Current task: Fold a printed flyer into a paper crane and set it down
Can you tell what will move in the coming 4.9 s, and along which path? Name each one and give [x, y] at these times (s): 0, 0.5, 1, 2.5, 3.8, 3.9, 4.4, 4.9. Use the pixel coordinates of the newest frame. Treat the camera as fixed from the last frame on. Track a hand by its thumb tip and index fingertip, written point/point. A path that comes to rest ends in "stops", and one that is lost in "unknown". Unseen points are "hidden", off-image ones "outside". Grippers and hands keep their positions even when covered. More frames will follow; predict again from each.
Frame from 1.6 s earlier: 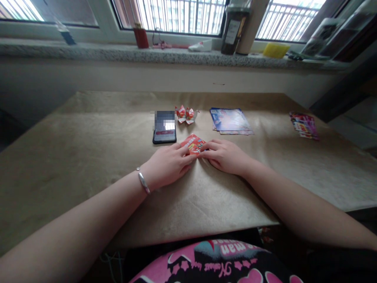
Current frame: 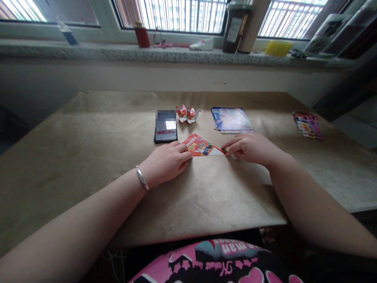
red and blue printed flyer: [199, 147] [199, 147] [198, 149] [205, 158] [202, 163] stops
left hand: [188, 162]/[189, 160] [187, 161]/[192, 158] [193, 164]/[198, 163] [190, 159]/[194, 156] [196, 175]/[199, 159] [197, 174]/[199, 160] [197, 175]/[200, 157] [195, 177]/[195, 149]
right hand: [236, 150]/[226, 157] [233, 150]/[226, 157] [215, 152]/[209, 151] [210, 154]/[207, 144] [208, 165]/[202, 155] [207, 168]/[203, 159] [209, 173]/[210, 171] [212, 164]/[224, 166]

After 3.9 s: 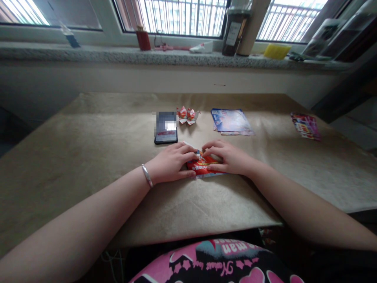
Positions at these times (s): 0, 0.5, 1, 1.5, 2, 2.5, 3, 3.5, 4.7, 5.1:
red and blue printed flyer: [202, 164] [201, 163] [203, 162] [207, 158] [208, 157] [207, 157] [206, 157] [207, 158] [201, 149] [203, 150]
left hand: [197, 174]/[199, 160] [197, 175]/[200, 158] [195, 177]/[195, 150] [195, 176]/[197, 155] [196, 175]/[203, 157] [197, 178]/[202, 157] [198, 184]/[202, 156] [198, 173]/[201, 163] [184, 158]/[182, 160] [187, 161]/[185, 163]
right hand: [207, 169]/[203, 159] [208, 173]/[209, 171] [212, 164]/[223, 166] [216, 152]/[228, 156] [220, 149]/[228, 153] [220, 148]/[221, 148] [213, 155]/[206, 151] [215, 155]/[215, 154] [219, 155]/[212, 160] [217, 153]/[214, 155]

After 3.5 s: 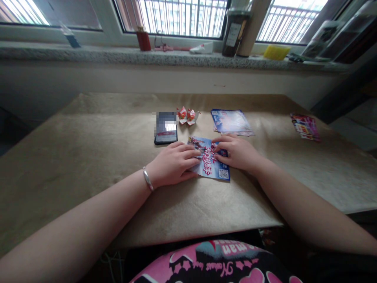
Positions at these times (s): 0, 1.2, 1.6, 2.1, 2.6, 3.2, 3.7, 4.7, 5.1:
red and blue printed flyer: [208, 159] [201, 150] [203, 151] [205, 155] [205, 156] [202, 163] [203, 163] [200, 162] [200, 162]
left hand: [199, 175]/[201, 164] [185, 159]/[183, 160] [187, 162]/[186, 164] [194, 168]/[198, 167] [187, 163]/[195, 162] [191, 164]/[196, 158] [198, 174]/[202, 163] [189, 165]/[196, 159] [185, 167]/[196, 162]
right hand: [216, 156]/[215, 155] [219, 157]/[213, 161] [217, 154]/[215, 156] [217, 154]/[218, 156] [217, 154]/[216, 155] [212, 157]/[208, 155] [212, 153]/[210, 152] [213, 162]/[204, 158] [210, 162]/[200, 156]

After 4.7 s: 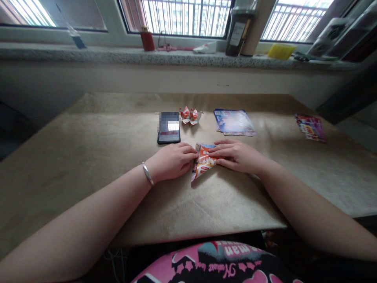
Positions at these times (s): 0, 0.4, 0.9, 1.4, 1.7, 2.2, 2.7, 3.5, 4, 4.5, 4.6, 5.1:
left hand: [193, 164]/[200, 158] [189, 165]/[200, 161] [186, 167]/[200, 165] [193, 161]/[200, 154] [196, 162]/[197, 161] [195, 161]/[195, 162] [194, 159]/[195, 161] [199, 159]/[200, 155] [201, 158]/[197, 158] [202, 160]/[201, 157] stops
right hand: [217, 161]/[208, 157] [215, 161]/[204, 155] [216, 157]/[205, 157] [214, 157]/[202, 155] [212, 157]/[200, 152] [211, 157]/[199, 152] [211, 156]/[200, 152] [211, 155]/[200, 153] [209, 155]/[202, 151] [209, 156]/[206, 156] [210, 156]/[206, 158] [216, 160]/[213, 164]

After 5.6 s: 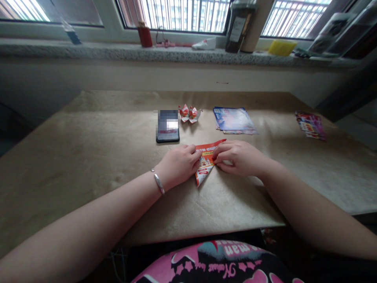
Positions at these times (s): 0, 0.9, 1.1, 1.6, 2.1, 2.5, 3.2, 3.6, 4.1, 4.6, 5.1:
left hand: [201, 161]/[200, 158] [204, 166]/[213, 163] [206, 166]/[215, 164] [202, 167]/[218, 165] [203, 168]/[216, 166] stops
right hand: [220, 164]/[217, 167] [221, 165]/[216, 168] [221, 165]/[216, 167] [221, 165]/[217, 167] [221, 164]/[217, 167] [222, 162]/[220, 166] [226, 154]/[224, 156] [226, 150]/[226, 152] [228, 147]/[230, 149] [230, 142]/[232, 144] [225, 147]/[224, 144]

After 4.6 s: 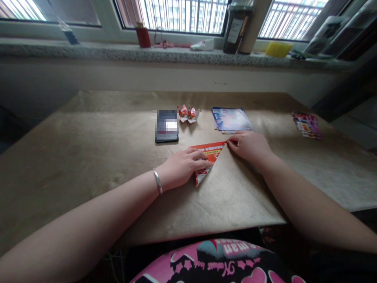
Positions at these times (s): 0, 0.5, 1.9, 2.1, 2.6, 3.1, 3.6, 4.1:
red and blue printed flyer: [207, 157] [207, 158] [207, 153] [206, 152] stops
left hand: [200, 167]/[213, 166] [201, 166]/[213, 166] [194, 169]/[209, 166] [193, 162]/[204, 162] [196, 162]/[204, 162] stops
right hand: [228, 141]/[230, 143] [224, 145]/[223, 143] [219, 158]/[216, 158] [218, 160]/[216, 161] [216, 161]/[211, 164] [214, 161]/[206, 162] stops

